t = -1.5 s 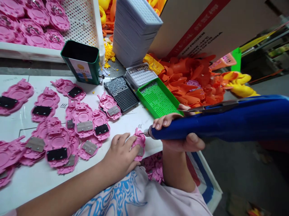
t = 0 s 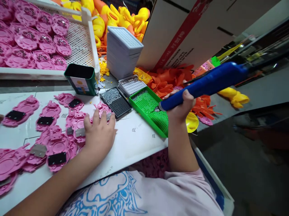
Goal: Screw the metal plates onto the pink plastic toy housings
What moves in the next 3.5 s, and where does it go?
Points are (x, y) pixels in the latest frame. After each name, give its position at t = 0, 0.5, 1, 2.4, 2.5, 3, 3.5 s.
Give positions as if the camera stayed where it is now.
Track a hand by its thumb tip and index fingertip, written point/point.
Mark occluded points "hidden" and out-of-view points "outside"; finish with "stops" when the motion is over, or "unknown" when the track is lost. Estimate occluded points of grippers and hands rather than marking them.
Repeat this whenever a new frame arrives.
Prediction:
blue electric screwdriver: (203, 86) (192, 85) (195, 85) (169, 118) (169, 116) (197, 97) (190, 84)
pink housing with gray plate: (105, 112) (115, 117) (134, 138) stops
left hand: (113, 128)/(113, 117) (121, 130)/(123, 124) (136, 152)/(140, 147) (135, 154)/(139, 147) stops
right hand: (186, 92)/(182, 92) (176, 90)/(174, 92) (178, 91)/(175, 87) (160, 128)/(155, 110) (159, 129)/(152, 110) (187, 101)/(181, 91) (173, 92)/(171, 86)

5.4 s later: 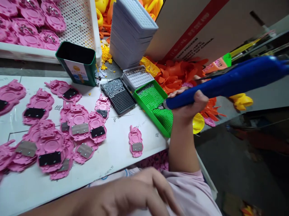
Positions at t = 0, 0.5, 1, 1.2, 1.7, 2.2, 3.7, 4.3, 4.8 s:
blue electric screwdriver: hidden (210, 121) (205, 120) (200, 127) (207, 113) (249, 87) (219, 84) (228, 81) (217, 82)
pink housing with black plate: (97, 127) (97, 127) (97, 127) (97, 127) (97, 127) hidden (136, 144) stops

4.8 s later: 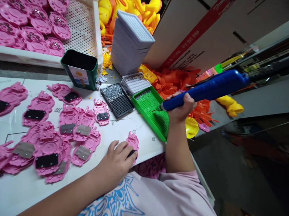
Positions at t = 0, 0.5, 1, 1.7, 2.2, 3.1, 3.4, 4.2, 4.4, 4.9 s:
blue electric screwdriver: (205, 90) (207, 91) (204, 90) (213, 124) (206, 125) (227, 112) (216, 78) (199, 82) (204, 84) (222, 115)
right hand: (186, 95)/(183, 94) (189, 95)/(183, 95) (185, 95)/(182, 94) (196, 133)/(183, 120) (183, 135)/(172, 121) (195, 125)/(182, 110) (193, 86)/(185, 88) (179, 90)/(174, 93) (184, 89)/(178, 93) (201, 128)/(186, 115)

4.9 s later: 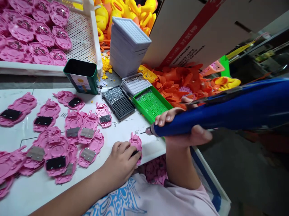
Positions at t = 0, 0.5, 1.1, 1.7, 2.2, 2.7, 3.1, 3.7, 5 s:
blue electric screwdriver: (221, 112) (202, 119) (197, 127) (242, 108) (206, 81) (201, 82) (214, 82) (207, 115) (205, 81)
pink housing with silver plate: (89, 128) (89, 128) (89, 128) (89, 128) (89, 121) (132, 142) (134, 144) stops
left hand: (136, 162)/(142, 154) (137, 163)/(142, 154) (137, 163)/(143, 154) (125, 163)/(135, 155) (84, 139)/(94, 132) (132, 157)/(137, 150) (136, 160)/(139, 153) (136, 159)/(140, 151) (135, 159)/(137, 150)
right hand: (201, 127)/(185, 114) (178, 134)/(166, 122) (161, 146)/(155, 122) (213, 114)/(208, 105) (186, 86)/(182, 89) (180, 89)/(177, 91) (194, 88)/(187, 88) (177, 128)/(167, 119) (187, 85)/(186, 86)

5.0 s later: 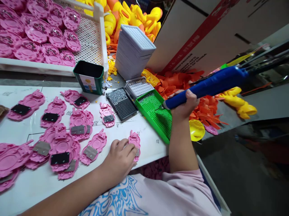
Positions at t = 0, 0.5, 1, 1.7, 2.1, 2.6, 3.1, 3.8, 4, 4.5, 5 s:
blue electric screwdriver: (205, 87) (201, 87) (219, 88) (199, 114) (192, 120) (204, 127) (214, 88) (203, 85) (204, 86) (249, 81) (193, 92)
pink housing with silver plate: (134, 145) (135, 145) (135, 145) (135, 145) (135, 145) (144, 154) hidden hidden hidden hidden hidden
pink housing with gray plate: (94, 148) (94, 148) (94, 148) (94, 148) (94, 148) (94, 148) (95, 143) (126, 141) (126, 139) (123, 140) (122, 144)
left hand: (136, 159)/(138, 150) (136, 159)/(139, 150) (135, 160)/(138, 151) (136, 159)/(138, 150) (136, 158)/(138, 150) (143, 183)/(148, 164) (111, 156)/(115, 149) (127, 156)/(135, 151) (123, 152)/(132, 144) (120, 158)/(130, 146) (122, 156)/(125, 144)
right hand: (188, 90)/(187, 91) (183, 92)/(181, 93) (199, 95)/(193, 92) (172, 126)/(166, 117) (155, 137)/(154, 119) (186, 132)/(180, 121) (193, 93)/(191, 94) (185, 88)/(182, 92) (186, 88)/(183, 91) (213, 93)/(204, 80) (160, 116)/(151, 95)

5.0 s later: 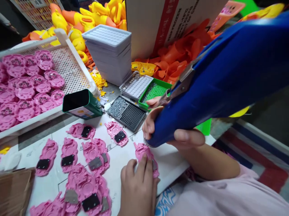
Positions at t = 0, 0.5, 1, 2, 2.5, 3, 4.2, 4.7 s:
blue electric screwdriver: (219, 78) (190, 101) (176, 112) (230, 33) (221, 38) (240, 29) (157, 123) (147, 151)
left hand: (152, 175)/(150, 159) (154, 175)/(151, 159) (154, 176)/(151, 159) (165, 181)/(160, 167) (154, 175)/(155, 163) (151, 175)/(154, 162) (154, 171)/(155, 163) (155, 175)/(155, 164)
right hand: (177, 137)/(150, 104) (167, 145)/(142, 128) (155, 164)/(140, 148) (194, 61)/(198, 62) (187, 67)/(188, 64) (200, 61)/(201, 57) (168, 153)/(144, 125) (164, 179)/(132, 139)

